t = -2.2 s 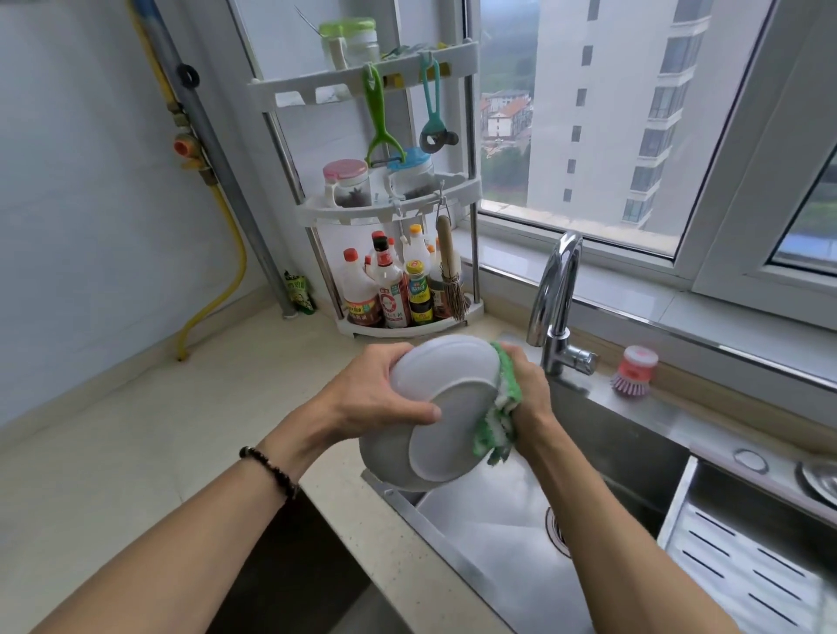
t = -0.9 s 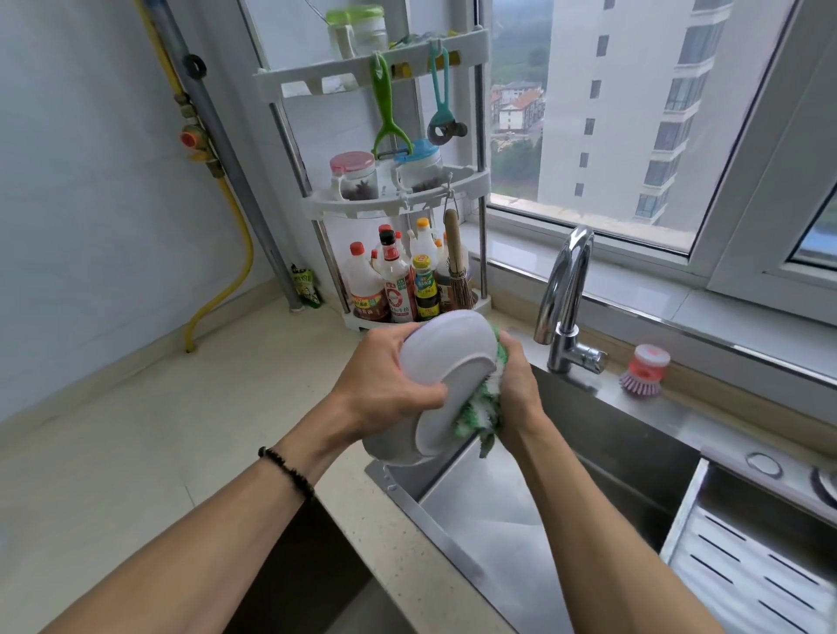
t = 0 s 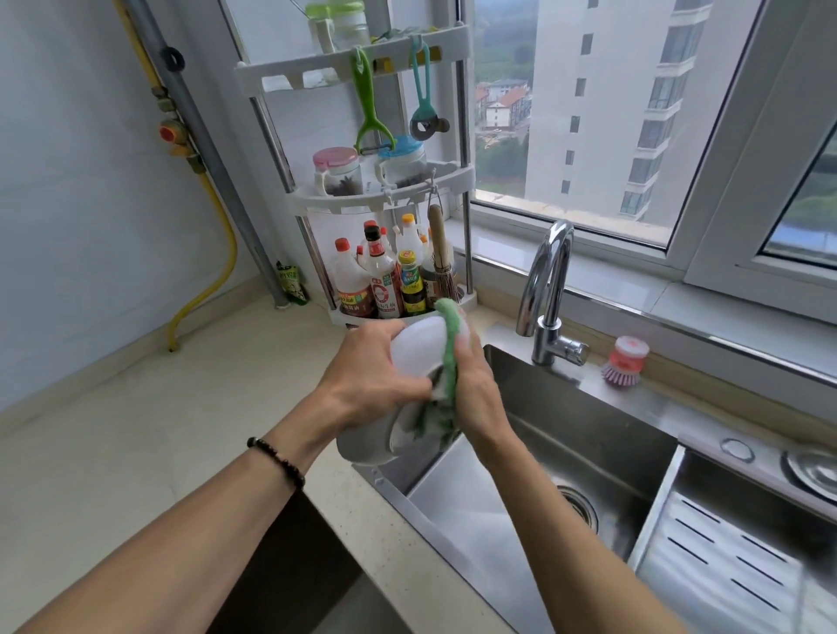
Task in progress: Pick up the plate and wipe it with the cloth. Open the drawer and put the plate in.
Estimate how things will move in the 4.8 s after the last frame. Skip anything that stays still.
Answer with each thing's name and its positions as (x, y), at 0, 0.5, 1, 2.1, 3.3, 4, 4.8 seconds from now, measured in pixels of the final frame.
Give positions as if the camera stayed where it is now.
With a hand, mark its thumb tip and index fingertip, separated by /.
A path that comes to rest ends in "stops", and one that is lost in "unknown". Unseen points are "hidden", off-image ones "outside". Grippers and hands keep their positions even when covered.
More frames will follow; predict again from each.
white plate with blue flowers: (403, 390) (424, 369) (392, 399) (399, 375) (359, 370) outside outside
green and white cloth: (445, 375) (483, 391) (407, 332) (416, 338) (410, 376) (127, 510) outside
left hand: (435, 386)/(431, 342) (439, 369)/(426, 324) (417, 392)/(422, 360) (402, 346)/(388, 326) (360, 359)/(333, 333) (52, 587)/(49, 531) outside
right hand: (456, 325)/(439, 299) (482, 316)/(453, 339) (400, 325)/(393, 308) (410, 347)/(420, 303) (425, 330)/(400, 348) (86, 447)/(91, 424) outside

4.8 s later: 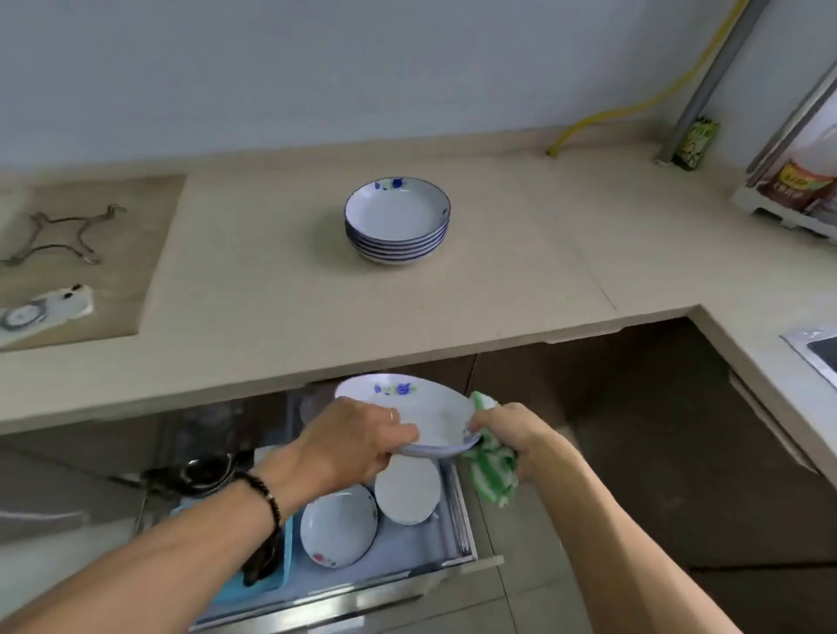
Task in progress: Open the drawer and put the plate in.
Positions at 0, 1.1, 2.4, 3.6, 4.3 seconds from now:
white plate with blue flowers: (411, 413) (331, 529) (340, 522) (335, 507) (335, 507)
green and white cloth: (492, 457) (377, 560) (372, 558) (371, 514) (454, 300)
left hand: (364, 470)/(388, 455) (296, 551)/(300, 541) (324, 545)/(316, 546) (305, 502)/(293, 489) (344, 273)/(324, 257)
right hand: (465, 434)/(472, 436) (353, 552)/(368, 542) (371, 538)/(375, 539) (358, 486)/(369, 493) (449, 274)/(454, 277)

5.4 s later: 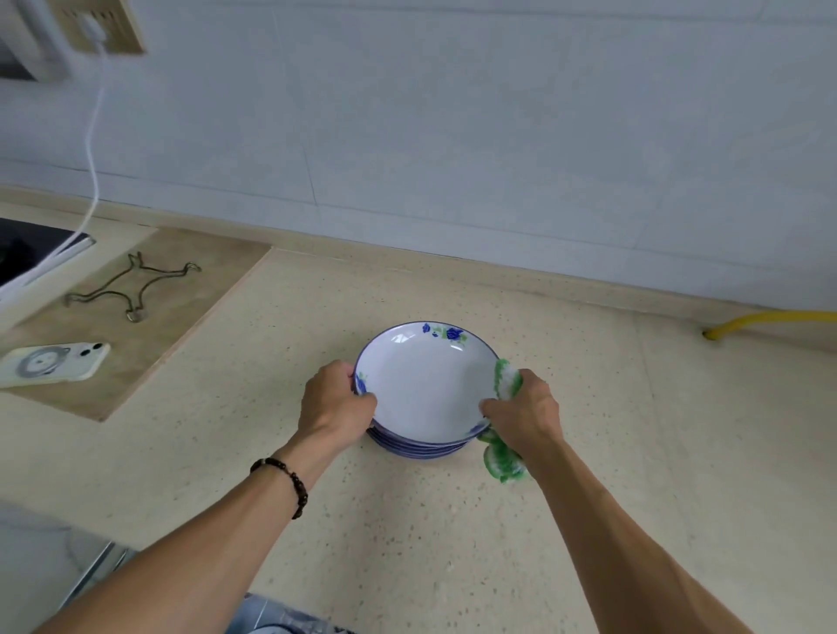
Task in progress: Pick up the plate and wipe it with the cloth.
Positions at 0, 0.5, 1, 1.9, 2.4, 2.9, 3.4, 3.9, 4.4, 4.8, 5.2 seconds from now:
green and white cloth: (504, 426) (652, 569) hidden hidden hidden hidden hidden hidden hidden hidden hidden
white plate with blue flowers: (428, 382) (526, 443) hidden hidden hidden hidden hidden hidden hidden hidden hidden
left hand: (367, 403)/(374, 389) (413, 432)/(423, 424) unknown
right hand: (484, 402)/(505, 380) (645, 517)/(658, 492) unknown

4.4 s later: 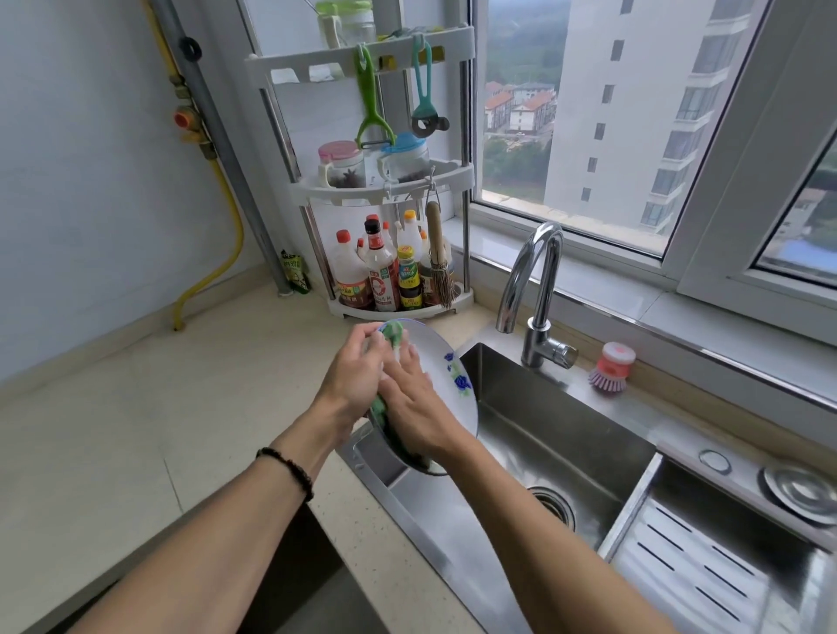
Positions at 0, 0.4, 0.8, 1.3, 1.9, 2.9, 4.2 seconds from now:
green and white cloth: (387, 373) (408, 424) (409, 413) (395, 402) (388, 405) (380, 396) (370, 407)
white plate with blue flowers: (421, 395) (407, 359) (407, 359) (397, 353) (384, 358) (369, 359) (388, 363)
left hand: (375, 330)/(391, 330) (366, 313)/(370, 303) (363, 305)/(368, 300) (341, 310)/(347, 304) (328, 307)/(339, 305) (330, 356)/(330, 329) (343, 365)/(318, 316)
right hand: (379, 372)/(378, 332) (379, 400)/(353, 384) (413, 449)/(406, 370) (394, 444)/(384, 365) (393, 441)/(377, 367) (387, 452)/(367, 366) (382, 434)/(350, 374)

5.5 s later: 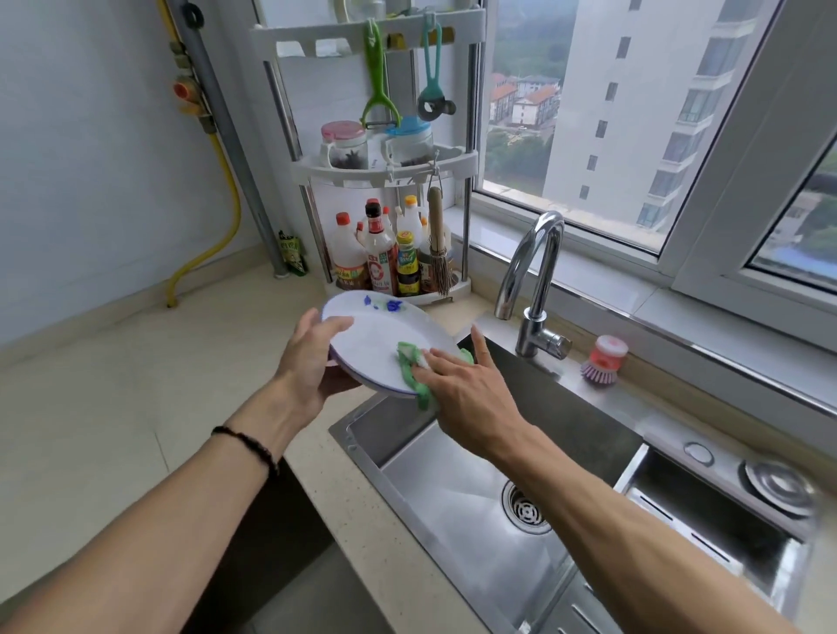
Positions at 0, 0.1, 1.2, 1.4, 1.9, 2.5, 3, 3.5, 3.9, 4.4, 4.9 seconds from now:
green and white cloth: (420, 370) (400, 362) (417, 328) (387, 371) (365, 377) (427, 385) (472, 362) (438, 366) (399, 341) (445, 363) (463, 376)
white plate with blue flowers: (390, 344) (394, 335) (408, 380) (392, 358) (397, 362) (397, 358) (429, 377) (404, 405) (380, 402) (399, 389) (394, 386)
left hand: (352, 322)/(345, 311) (378, 341)/(345, 313) (358, 343)/(377, 313) (344, 309)/(363, 298) (344, 314)/(368, 308) (342, 325)/(358, 322) (409, 399)/(403, 389) (426, 400)/(409, 362) (425, 384)/(406, 353) (431, 389)/(412, 348) (406, 393)/(399, 340)
right hand: (432, 387)/(408, 363) (416, 379)/(397, 361) (415, 359)/(416, 316) (389, 404)/(388, 354) (376, 411)/(368, 361) (438, 407)/(426, 396) (461, 383)/(454, 362) (443, 321)/(431, 312) (393, 328)/(386, 310) (445, 306)/(420, 323) (451, 327)/(437, 336)

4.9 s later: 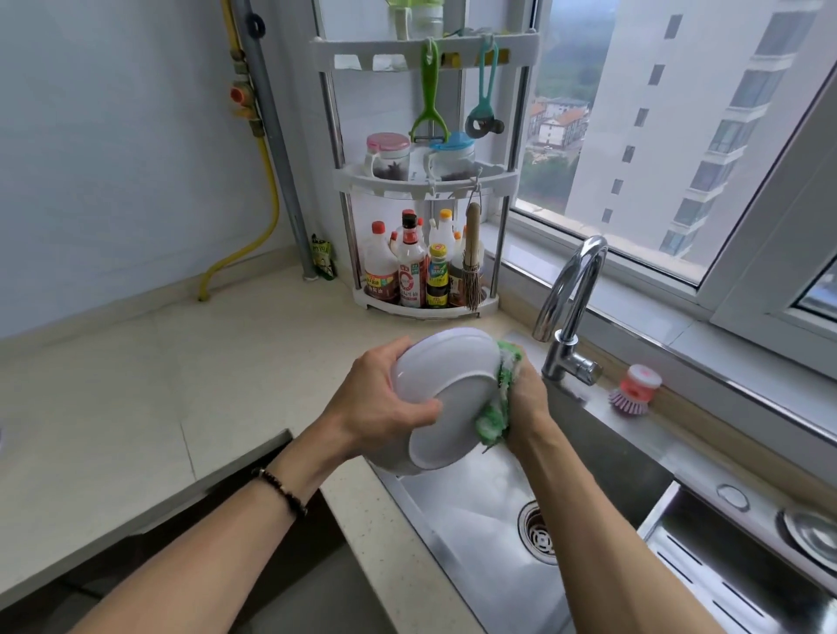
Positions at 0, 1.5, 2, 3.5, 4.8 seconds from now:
green and white cloth: (498, 396) (518, 387) (477, 359) (460, 343) (459, 378)
white plate with blue flowers: (435, 401) (452, 394) (437, 389) (427, 392) (424, 417)
left hand: (449, 410)/(442, 355) (470, 408)/(459, 351) (471, 396)/(462, 348) (465, 382)/(456, 341) (452, 419)/(451, 370)
right hand: (490, 346)/(474, 353) (519, 332)/(498, 353) (476, 299)/(457, 298) (448, 310)/(443, 292) (460, 324)/(445, 320)

